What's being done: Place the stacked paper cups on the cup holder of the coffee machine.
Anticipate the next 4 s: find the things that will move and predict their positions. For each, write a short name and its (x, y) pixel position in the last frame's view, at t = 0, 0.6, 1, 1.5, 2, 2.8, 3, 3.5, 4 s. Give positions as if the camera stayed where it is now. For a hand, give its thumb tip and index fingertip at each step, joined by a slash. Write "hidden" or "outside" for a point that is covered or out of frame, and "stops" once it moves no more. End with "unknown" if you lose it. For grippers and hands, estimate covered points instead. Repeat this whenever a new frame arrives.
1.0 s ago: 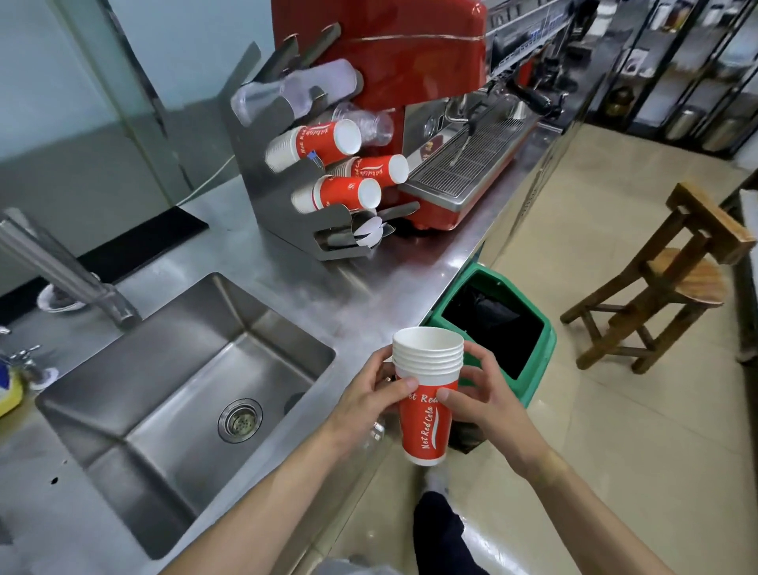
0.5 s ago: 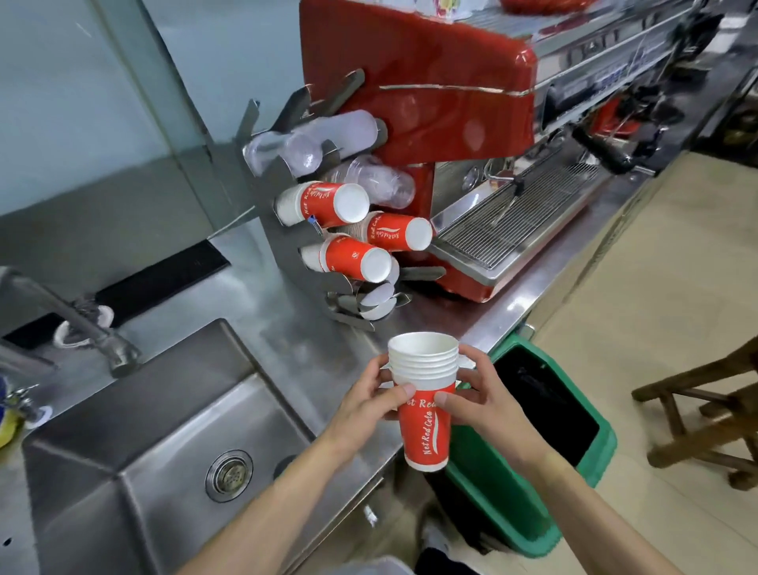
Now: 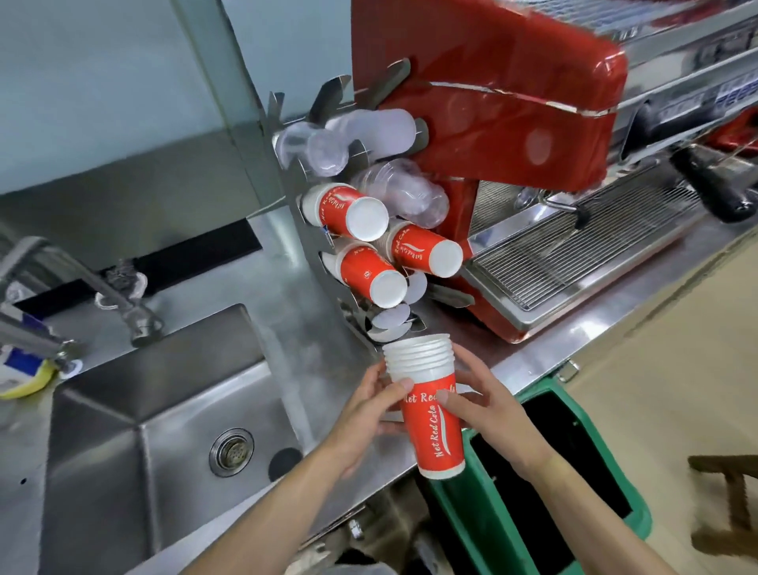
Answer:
stack of red and white paper cups: (429, 405) (416, 335) (414, 316) (399, 289) (389, 275) (378, 277) (375, 274) (371, 271) (368, 271)
left hand: (412, 383)/(402, 360) (393, 312)/(393, 326) (390, 291)/(396, 314) (379, 279)/(391, 302) (392, 302)/(376, 281) (399, 313)/(378, 272) (395, 308)/(374, 269) (390, 301)/(366, 263) (383, 300)/(362, 262)
right hand: (436, 392)/(443, 341) (417, 321)/(419, 288) (417, 301)/(417, 278) (404, 323)/(398, 269) (393, 300)/(393, 263) (415, 294)/(406, 269) (411, 288)/(402, 265) (399, 280)/(393, 260) (395, 280)/(389, 257)

